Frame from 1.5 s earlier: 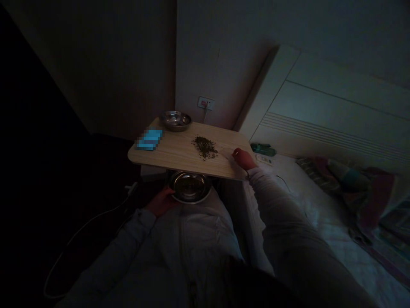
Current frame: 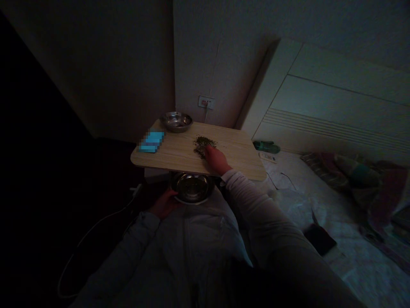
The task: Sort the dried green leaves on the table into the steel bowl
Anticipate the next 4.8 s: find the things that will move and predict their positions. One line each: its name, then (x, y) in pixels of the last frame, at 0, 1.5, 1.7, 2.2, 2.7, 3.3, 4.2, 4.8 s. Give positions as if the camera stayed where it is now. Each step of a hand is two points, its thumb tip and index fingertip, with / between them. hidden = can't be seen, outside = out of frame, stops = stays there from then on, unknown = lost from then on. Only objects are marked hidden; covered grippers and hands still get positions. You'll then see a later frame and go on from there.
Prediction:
clear plastic scraper: (202, 151) (207, 167) (207, 161) (200, 148) (191, 147) (188, 154) (198, 159) (212, 153)
right hand: (203, 151)/(201, 152) (211, 168)/(211, 169) (209, 163)/(209, 165) (200, 151)/(198, 149) (197, 149)/(192, 147) (196, 154)/(192, 155) (202, 156)/(200, 157) (216, 153)/(216, 153)

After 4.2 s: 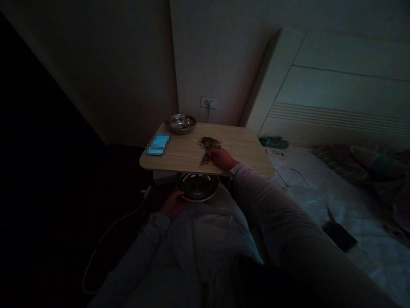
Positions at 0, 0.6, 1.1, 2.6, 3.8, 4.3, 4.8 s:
clear plastic scraper: (204, 159) (217, 153) (211, 155) (208, 155) (206, 158) stops
right hand: (208, 156)/(205, 158) (221, 153)/(221, 153) (215, 153)/(212, 151) (213, 157)/(209, 154) (210, 157)/(207, 157) stops

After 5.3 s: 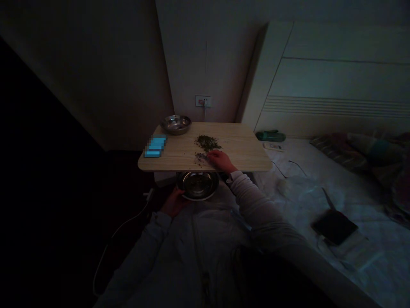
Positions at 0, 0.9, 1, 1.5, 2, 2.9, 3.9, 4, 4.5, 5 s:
clear plastic scraper: (202, 157) (198, 162) (198, 163) (202, 157) (195, 161) (209, 150) (203, 156) stops
right hand: (205, 157)/(204, 158) (201, 160)/(201, 160) (200, 160)/(201, 160) (204, 158)/(202, 157) (202, 162)/(198, 158) (209, 148)/(209, 146) (208, 157)/(205, 155) (208, 156)/(205, 153) (210, 159)/(207, 156) (210, 159)/(206, 156)

